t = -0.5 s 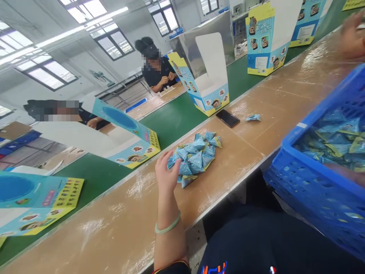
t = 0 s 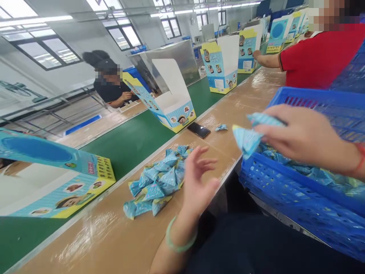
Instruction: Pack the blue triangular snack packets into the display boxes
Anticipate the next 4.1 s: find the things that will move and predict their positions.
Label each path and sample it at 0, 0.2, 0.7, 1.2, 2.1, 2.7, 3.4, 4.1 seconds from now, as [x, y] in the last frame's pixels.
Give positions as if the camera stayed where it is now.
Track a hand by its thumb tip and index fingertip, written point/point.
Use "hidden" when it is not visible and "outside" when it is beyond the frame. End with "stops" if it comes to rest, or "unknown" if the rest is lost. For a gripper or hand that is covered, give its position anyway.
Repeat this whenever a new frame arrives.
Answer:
blue triangular snack packet: [246, 141] [188, 161] [139, 198] [148, 191] hidden hidden hidden hidden
blue triangular snack packet: [265, 120] [245, 138] [239, 142] [217, 155] [193, 169] stops
blue triangular snack packet: hidden hidden hidden hidden hidden [168, 168] [108, 111] hidden
left hand: [217, 179]/[204, 149] [198, 161]/[192, 147] [148, 194]/[136, 188] [152, 189]/[146, 182] [177, 177]/[183, 166] [171, 171]/[173, 164] [110, 109]/[96, 103] [192, 162]/[192, 148]
right hand: [262, 136]/[257, 131] [244, 166]/[237, 147] [242, 158]/[227, 154] unknown

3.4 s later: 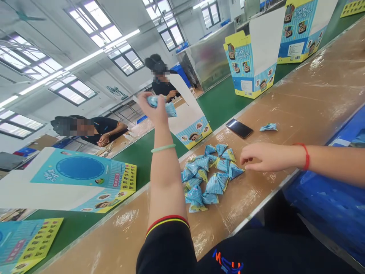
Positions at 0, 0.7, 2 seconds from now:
left hand: [163, 103]/[154, 98] [231, 161]/[232, 146] [223, 155]/[227, 147]
right hand: [245, 169]/[244, 169] [305, 95]/[300, 103] unknown

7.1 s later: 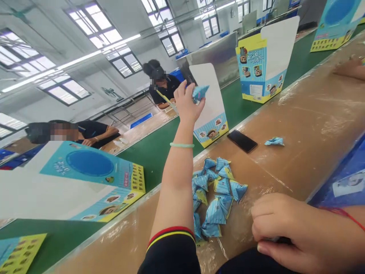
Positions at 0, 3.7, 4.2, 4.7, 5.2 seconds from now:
left hand: [203, 98]/[194, 84] outside/[192, 256] unknown

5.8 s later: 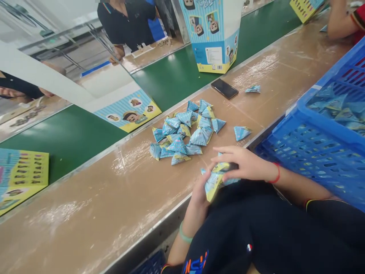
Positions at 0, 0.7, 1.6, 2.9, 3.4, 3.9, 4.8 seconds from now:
bunch of blue snack packets: [213, 183] [210, 180] [202, 175] [138, 195] [179, 127] hidden hidden
blue triangular snack packet: [241, 133] [241, 133] [241, 133] [241, 133] [245, 128] [250, 129] [232, 126]
blue triangular snack packet: [227, 170] [246, 115] [268, 135] [255, 113] [255, 113] [255, 113] [265, 107]
left hand: [211, 170]/[217, 160] [203, 169]/[214, 162] [197, 164]/[204, 162] [145, 178]/[153, 162] [173, 125]/[165, 122] [170, 132]/[165, 127] [202, 147]/[201, 141]
right hand: [221, 184]/[211, 164] [243, 111]/[239, 110] [270, 129]/[268, 107] [264, 113]/[259, 113] [242, 133]/[241, 125] [249, 143]/[241, 123] [272, 119]/[258, 107]

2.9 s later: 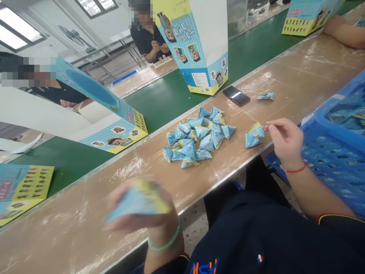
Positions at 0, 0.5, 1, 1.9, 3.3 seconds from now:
bunch of blue snack packets: [139, 202] [183, 135] hidden hidden hidden
blue triangular snack packet: [252, 141] [251, 138] [249, 147] [229, 142] [229, 142]
blue triangular snack packet: [257, 131] [257, 131] [257, 131] [267, 123] [149, 46]
left hand: [146, 186]/[156, 169] [177, 134]/[171, 130] [173, 142]/[170, 136] [204, 157]/[203, 151] [158, 161]/[160, 158]
right hand: [269, 126]/[264, 125] [249, 143]/[248, 134] [248, 161]/[240, 139] [272, 138]/[258, 124] [146, 55]/[143, 22]

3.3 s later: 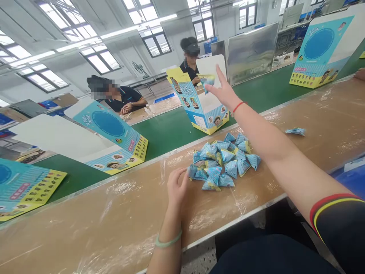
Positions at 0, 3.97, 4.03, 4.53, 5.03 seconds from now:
bunch of blue snack packets: hidden hidden hidden [220, 257] outside
left hand: [187, 174]/[187, 170] [208, 191]/[205, 185] [220, 206]/[211, 191] outside/[218, 210] outside/[242, 261]

